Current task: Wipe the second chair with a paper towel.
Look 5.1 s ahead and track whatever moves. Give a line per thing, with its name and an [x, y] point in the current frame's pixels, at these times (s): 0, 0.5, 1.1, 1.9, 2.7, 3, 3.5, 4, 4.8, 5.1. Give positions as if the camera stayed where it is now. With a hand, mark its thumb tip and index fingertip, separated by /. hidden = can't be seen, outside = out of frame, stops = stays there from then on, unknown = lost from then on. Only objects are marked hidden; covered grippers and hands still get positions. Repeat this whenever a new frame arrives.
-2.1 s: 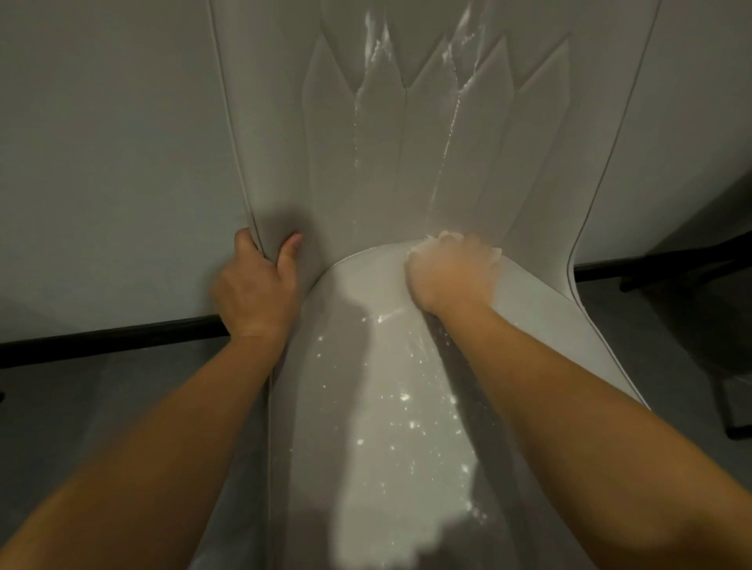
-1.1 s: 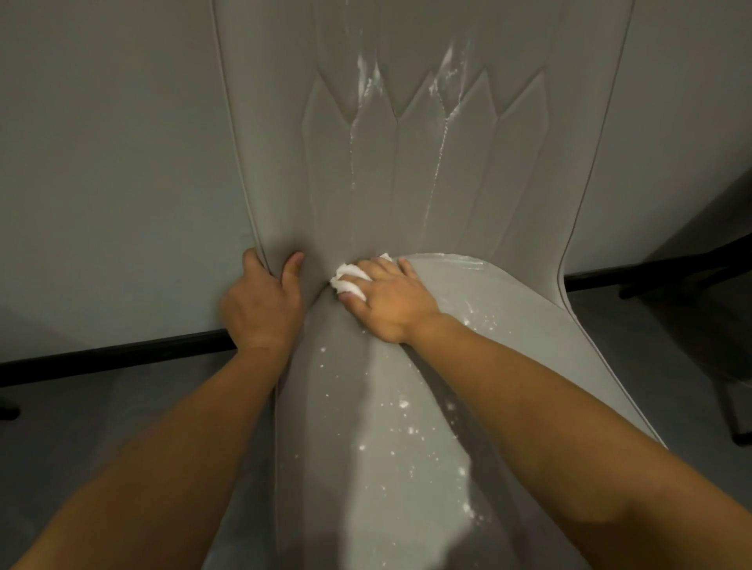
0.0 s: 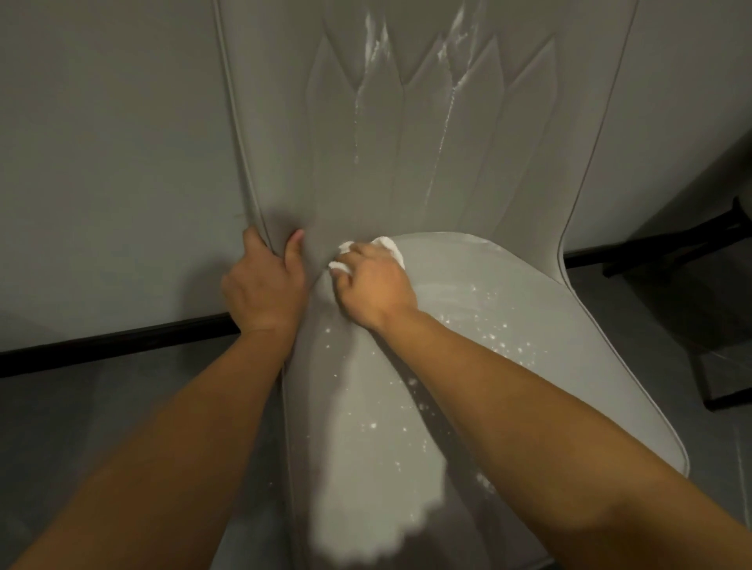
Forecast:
white paper towel: [370, 250] [488, 250] [328, 356] [315, 469] [397, 348] [411, 306] [458, 401] [468, 329] [479, 261] [480, 260]
left hand: [293, 228]/[260, 243] [295, 227]/[263, 247] [295, 230]/[262, 245] [293, 228]/[247, 225] [292, 230]/[243, 227] [293, 232]/[252, 240] [329, 298]/[265, 244] [410, 364]/[381, 307] [409, 323]/[385, 278] [370, 288]/[359, 237]
right hand: [338, 263]/[338, 262] [476, 267]/[472, 241] [331, 387]/[322, 356] [312, 526]/[291, 480] [347, 403]/[384, 330] [361, 341]/[402, 282] [418, 462]/[427, 374] [425, 365]/[443, 309] [445, 281]/[459, 246] [452, 277]/[464, 245]

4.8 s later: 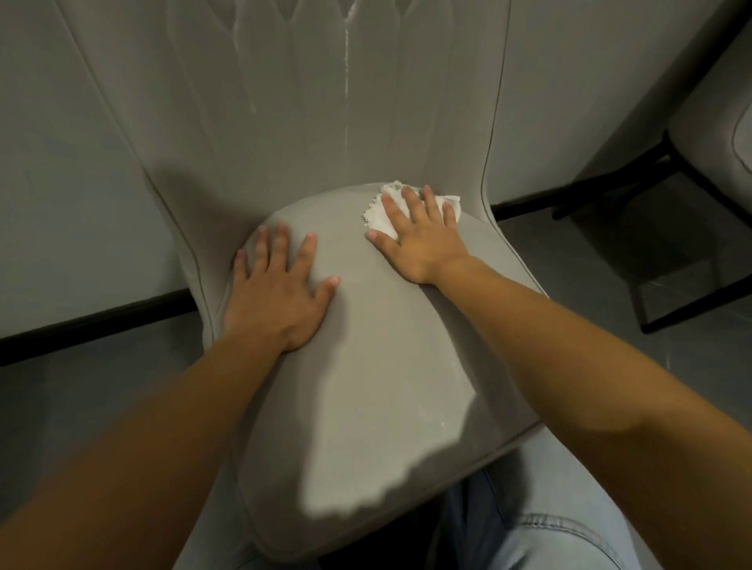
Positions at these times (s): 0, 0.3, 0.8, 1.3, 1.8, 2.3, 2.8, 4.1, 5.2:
white paper towel: [407, 208] [408, 206] [393, 196] [287, 222] [368, 273] [349, 217] [356, 92] outside [270, 154]
left hand: [334, 275]/[309, 233] [292, 245]/[271, 192] [201, 128]/[105, 84] [191, 135]/[109, 84] [186, 125]/[97, 119] outside outside/[57, 9] outside/[82, 25] outside/[72, 24]
right hand: [372, 230]/[388, 195] [379, 226]/[393, 193] [348, 198]/[384, 184] [232, 256]/[258, 219] [345, 312]/[335, 270] [310, 238]/[325, 206] [370, 83]/[362, 68] outside [224, 167]/[265, 135]

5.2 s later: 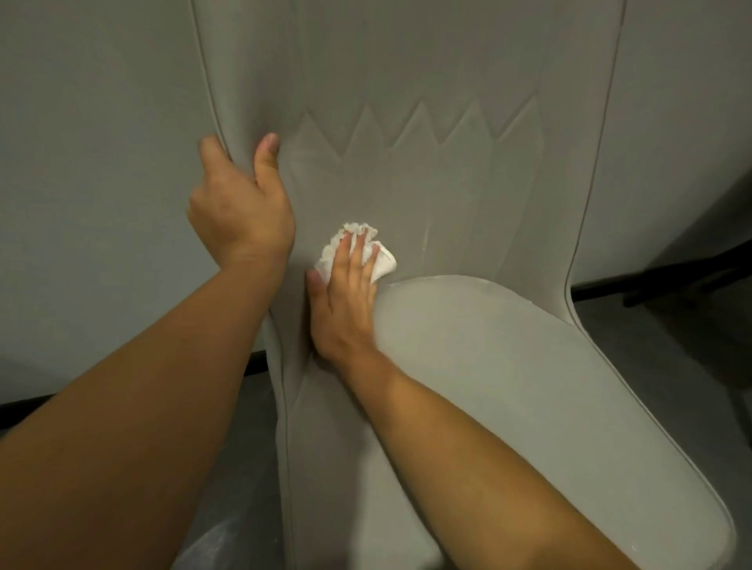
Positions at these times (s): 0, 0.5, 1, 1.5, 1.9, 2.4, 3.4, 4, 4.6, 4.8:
white paper towel: [356, 255] [363, 177] [382, 296] [400, 282] [477, 284] [431, 327] [492, 247] [440, 267] [449, 247] [443, 257]
left hand: [257, 132]/[222, 161] [261, 129]/[222, 152] [262, 130]/[224, 157] [263, 132]/[221, 159] [260, 130]/[215, 154] [263, 153]/[221, 163] [431, 418]/[391, 355] [430, 393]/[401, 343] [428, 395]/[400, 346] [425, 396]/[398, 348]
right hand: [315, 267]/[353, 237] [314, 205]/[351, 149] [343, 336]/[358, 292] [363, 305]/[368, 289] [447, 299]/[474, 286] [403, 345]/[413, 326] [466, 269]/[469, 244] [403, 301]/[423, 264] [411, 277]/[426, 231] [408, 286]/[421, 244]

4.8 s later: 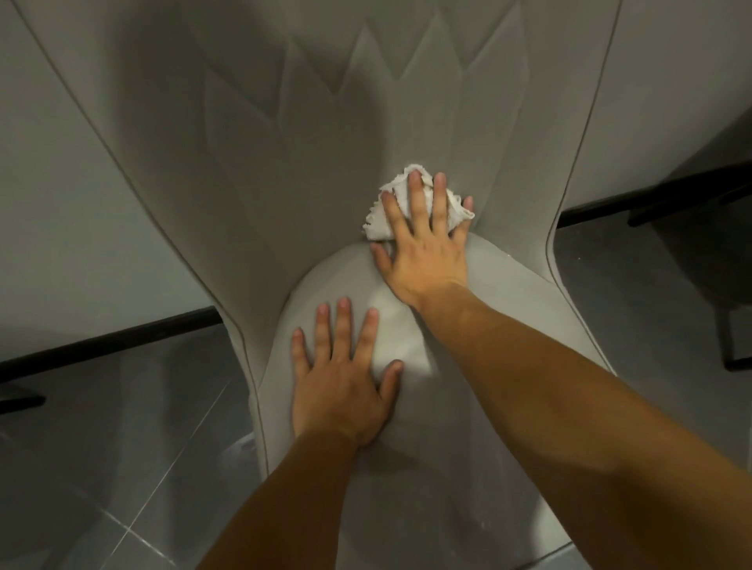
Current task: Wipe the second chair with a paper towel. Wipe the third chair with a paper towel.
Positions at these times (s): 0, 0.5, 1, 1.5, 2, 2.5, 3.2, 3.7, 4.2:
white paper towel: [416, 206] [426, 250] [470, 341] [504, 440] outside hidden hidden hidden hidden
left hand: [393, 360]/[367, 312] [394, 360]/[367, 312] [383, 393]/[348, 332] [322, 518]/[302, 433] outside/[111, 549] unknown
right hand: [378, 242]/[392, 191] [385, 273]/[404, 253] [428, 364]/[439, 339] [437, 481]/[462, 439] outside unknown

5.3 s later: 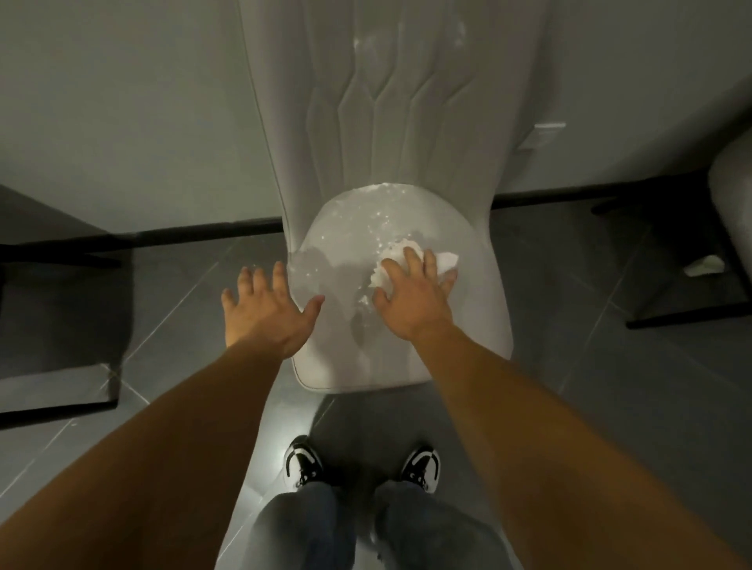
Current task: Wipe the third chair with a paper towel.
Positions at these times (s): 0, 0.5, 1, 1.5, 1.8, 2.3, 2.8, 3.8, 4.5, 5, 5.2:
white paper towel: [411, 263] [394, 220] [394, 189] [399, 187] [378, 188] [323, 263] [351, 198] [365, 197] [413, 193] [341, 205] [339, 205]
left hand: [322, 292]/[276, 258] [319, 270]/[283, 248] [310, 218]/[279, 222] [317, 173]/[280, 161] [311, 170]/[270, 154] [304, 171]/[264, 154] [299, 171]/[267, 159] [298, 171]/[268, 164] [298, 171]/[265, 162] [298, 173]/[268, 164] [298, 173]/[271, 167]
right hand: [378, 288]/[385, 264] [358, 239]/[371, 208] [374, 197]/[382, 182] [383, 192]/[390, 185] [364, 193]/[365, 190] [309, 292]/[308, 263] [317, 213]/[344, 190] [344, 209]/[354, 188] [386, 199]/[404, 184] [334, 219]/[337, 202] [335, 223]/[334, 200]

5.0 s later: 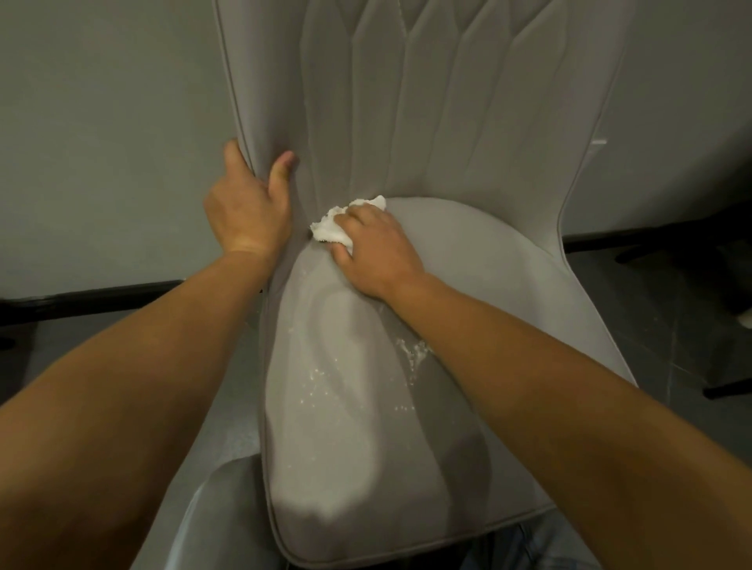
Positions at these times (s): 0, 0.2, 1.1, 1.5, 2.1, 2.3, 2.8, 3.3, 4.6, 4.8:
white paper towel: [345, 221] [342, 222] [321, 296] [477, 266] [448, 315] [473, 309] [541, 346] [406, 331] [428, 203] [427, 202]
left hand: [282, 149]/[233, 146] [281, 149]/[237, 150] [280, 149]/[221, 138] [282, 149]/[223, 138] [282, 151]/[227, 136] [280, 150]/[226, 138] [284, 152]/[230, 143] [298, 191]/[251, 192] [317, 99]/[250, 90] [310, 26]/[239, 43]
right hand: [334, 241]/[338, 219] [336, 246]/[333, 216] [306, 360]/[307, 304] [431, 292]/[465, 257] [412, 360]/[434, 301] [413, 344]/[457, 297] [499, 385]/[526, 329] [371, 381]/[387, 313] [400, 218]/[410, 193] [406, 215]/[409, 195]

